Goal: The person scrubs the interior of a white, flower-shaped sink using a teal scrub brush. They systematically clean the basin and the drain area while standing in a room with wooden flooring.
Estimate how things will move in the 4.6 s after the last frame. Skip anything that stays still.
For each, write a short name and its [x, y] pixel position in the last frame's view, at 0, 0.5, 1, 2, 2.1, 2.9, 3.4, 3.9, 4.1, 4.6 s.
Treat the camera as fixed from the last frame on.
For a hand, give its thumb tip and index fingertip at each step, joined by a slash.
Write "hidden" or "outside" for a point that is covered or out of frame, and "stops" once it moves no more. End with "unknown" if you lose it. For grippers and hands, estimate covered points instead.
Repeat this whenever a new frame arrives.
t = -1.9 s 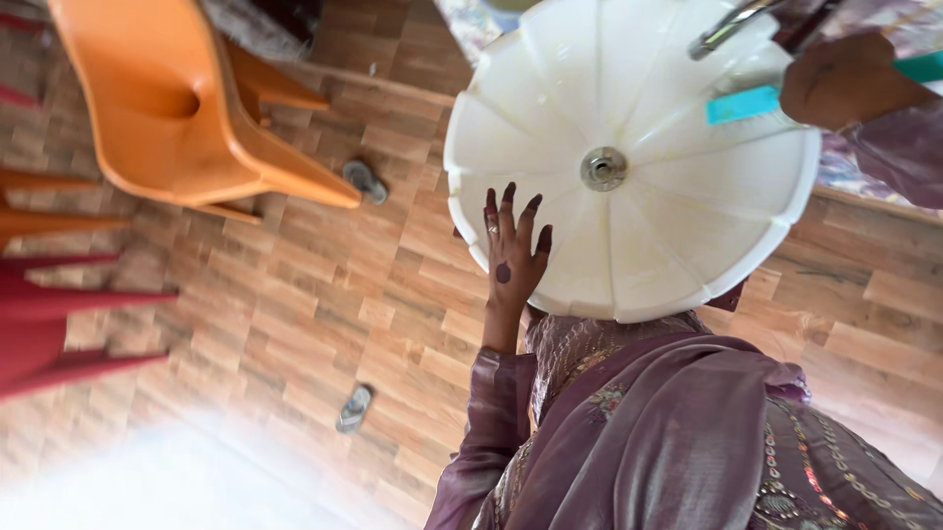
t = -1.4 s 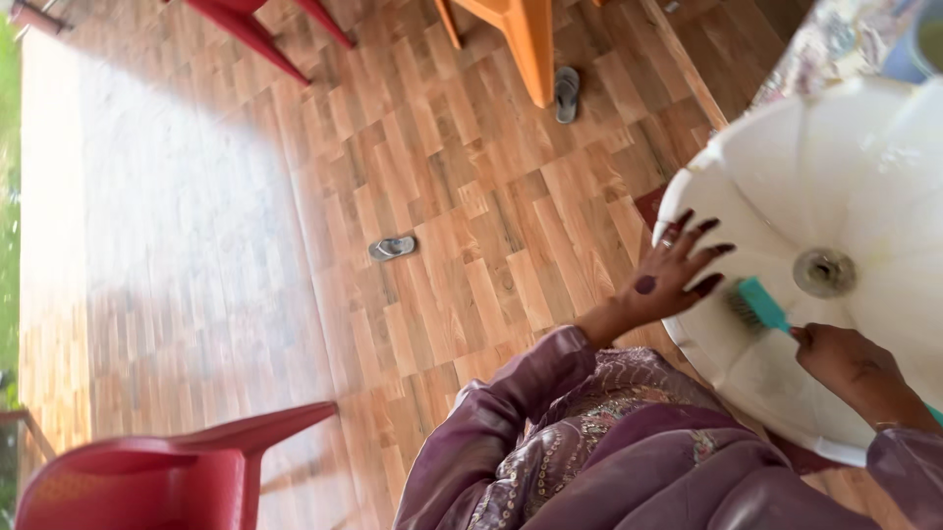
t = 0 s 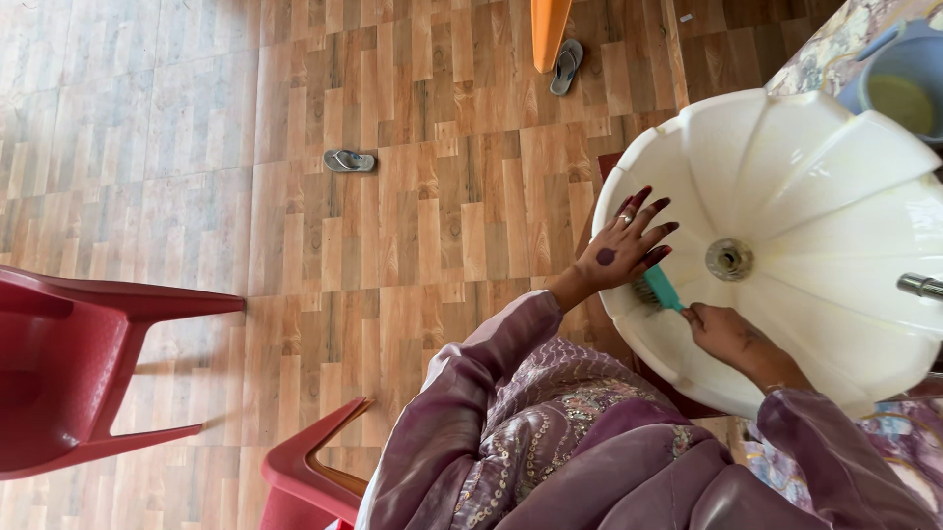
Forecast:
teal scrub brush: [678, 306] [684, 311] [635, 273] [735, 334] [755, 349] [772, 321] [735, 344] [728, 354] [753, 298] [723, 339]
left hand: [669, 253]/[678, 225] [692, 276]/[695, 251] [705, 310]/[709, 282] [699, 360]/[716, 315] [708, 356]/[717, 314] [701, 328]/[710, 284] [690, 281]/[690, 249] [686, 278]/[684, 249] stops
right hand: [686, 313]/[693, 323] [689, 311]/[692, 314] [674, 302]/[675, 306] [776, 369]/[761, 328] [812, 385]/[795, 345] [748, 355]/[746, 342] [714, 360]/[727, 362] [711, 382]/[725, 383] [712, 328]/[730, 332] [706, 369]/[714, 365]

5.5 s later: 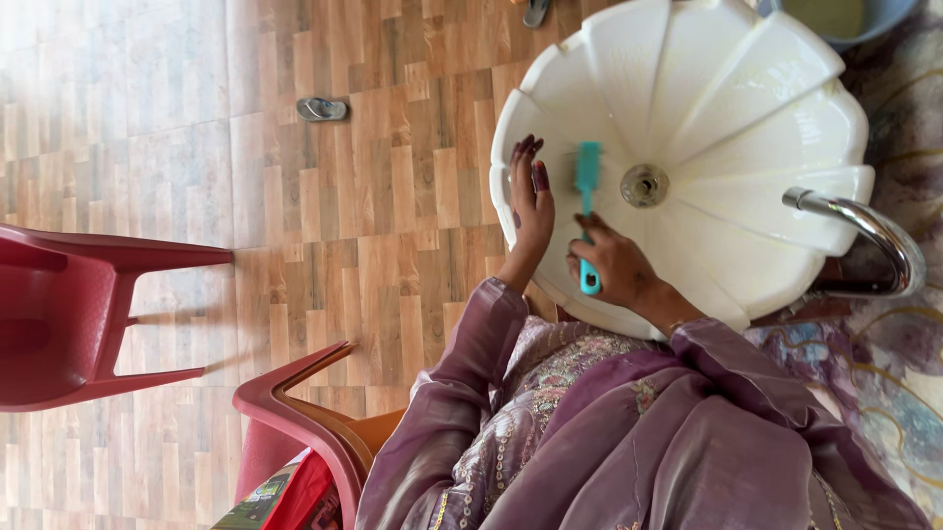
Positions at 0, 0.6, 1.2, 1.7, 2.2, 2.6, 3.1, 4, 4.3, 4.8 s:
teal scrub brush: [586, 211] [636, 259] [656, 285] [687, 254] [636, 235] [637, 225] [614, 234] [565, 271] [575, 208] [531, 171]
left hand: [537, 167]/[539, 145] [569, 187]/[566, 166] [599, 212]/[592, 188] [611, 223]/[606, 199] [613, 225]/[612, 201] [590, 208]/[588, 183] [588, 207]/[585, 179] [568, 187]/[568, 160] [541, 158]/[542, 132] [504, 155]/[516, 119]
right hand: [572, 262]/[576, 255] [618, 288]/[630, 287] [638, 322]/[657, 320] [621, 289]/[639, 289] [601, 277]/[612, 273] [597, 263]/[608, 258] [587, 269]/[598, 267] [570, 295]/[572, 290] [555, 241]/[564, 240] [508, 216]/[515, 213]

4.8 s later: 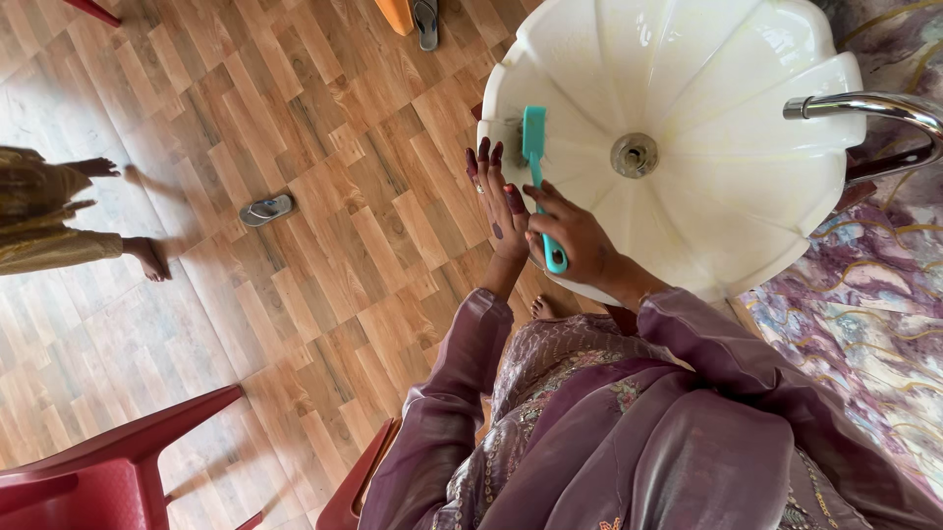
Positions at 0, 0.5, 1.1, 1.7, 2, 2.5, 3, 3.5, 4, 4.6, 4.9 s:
teal scrub brush: [538, 185] [583, 95] [553, 90] [580, 75] [563, 110] [685, 46] [711, 73] [702, 116] [697, 199] [614, 189] [619, 141]
left hand: [510, 182]/[501, 142] [455, 109]/[463, 74] outside [582, 27]/[617, 15] [584, 36]/[616, 27] outside [647, 31]/[680, 35] [673, 1]/[700, 18] [629, 35]/[655, 51] [606, 32]/[633, 54] [613, 36]/[641, 54]
right hand: [534, 237]/[540, 232] [561, 153]/[568, 152] [523, 130]/[533, 134] [546, 105]/[555, 107] [531, 136]/[533, 139] [622, 64]/[625, 60] [634, 64]/[638, 66] [629, 116]/[641, 116] [629, 171]/[629, 179] [573, 149]/[577, 158] [582, 125]/[591, 135]

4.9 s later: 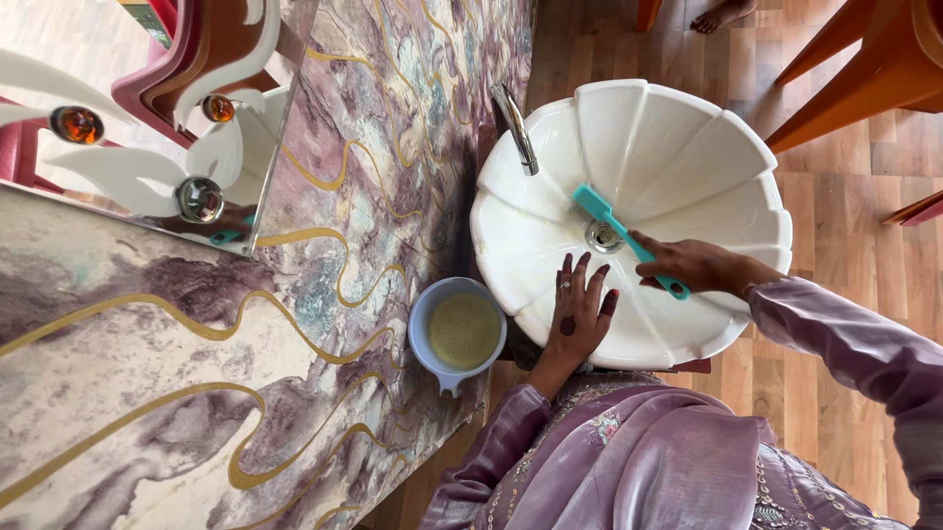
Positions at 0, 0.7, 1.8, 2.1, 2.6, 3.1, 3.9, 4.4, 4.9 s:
teal scrub brush: [629, 240] [624, 221] [707, 264] [686, 282] [688, 244] [649, 270] [623, 310] [638, 255] [588, 221]
left hand: [615, 293]/[605, 265] [603, 283]/[586, 258] [621, 306]/[616, 278] [629, 313]/[627, 284] [617, 297]/[613, 270] [611, 303]/[591, 283] [617, 344]/[571, 319] [626, 344]/[591, 357] [754, 278]/[719, 296]
right hand: [648, 271]/[645, 261] [648, 264]/[649, 258] [681, 311]/[689, 309] [654, 318]/[665, 308] [661, 284]/[666, 278] [670, 306]/[658, 289] [683, 323]/[654, 323] [675, 253]/[666, 252] [631, 224]/[620, 221]

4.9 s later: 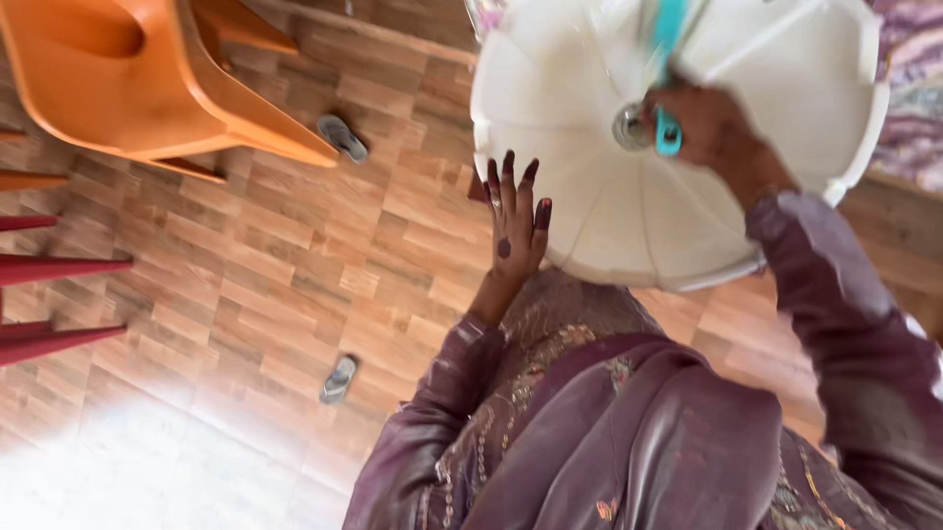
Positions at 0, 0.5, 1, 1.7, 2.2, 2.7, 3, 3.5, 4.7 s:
teal scrub brush: [665, 74] [552, 208] [588, 71] [598, 66] [651, 207] [666, 165] [672, 186] [653, 187] [657, 163]
left hand: [541, 211]/[531, 172] [522, 207]/[486, 178] [548, 196]/[518, 158] [549, 195]/[499, 188] [566, 201]/[527, 184] [643, 174]/[629, 149] [682, 188]/[656, 165] [684, 202]/[671, 184] [690, 178]/[682, 167]
right hand: [644, 132]/[653, 124] [570, 249]/[567, 241] [586, 166]/[579, 155] [621, 118]/[618, 110] [672, 220]/[649, 221] [694, 151]/[648, 147] [696, 222]/[651, 196] [677, 227]/[666, 226] [701, 237]/[649, 197]

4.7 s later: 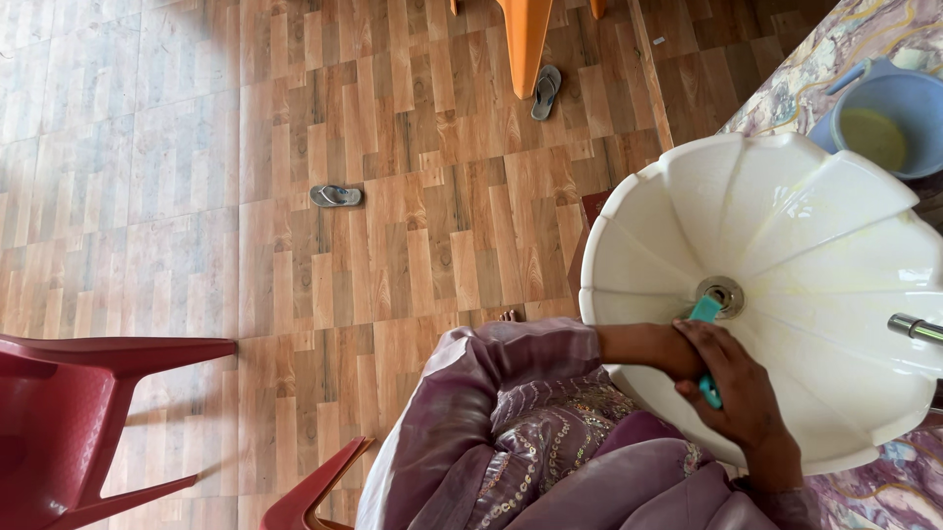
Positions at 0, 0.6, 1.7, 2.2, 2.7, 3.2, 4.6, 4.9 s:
teal scrub brush: [700, 331] [684, 347] [669, 356] [642, 317] [647, 274] [666, 257] [728, 348] [747, 400]
left hand: [695, 376]/[700, 366] [676, 382]/[685, 370] [681, 354]/[694, 342] [618, 365]/[636, 355] [639, 349]/[654, 329] [662, 324]/[663, 316] [716, 398]/[745, 377] [725, 435]/[755, 412]
right hand: [673, 380]/[682, 323] [663, 382]/[663, 341] [675, 390]/[673, 342] [624, 366]/[642, 311] [634, 340]/[637, 282] [643, 326]/[653, 271] [709, 375]/[709, 354] [712, 425]/[713, 406]

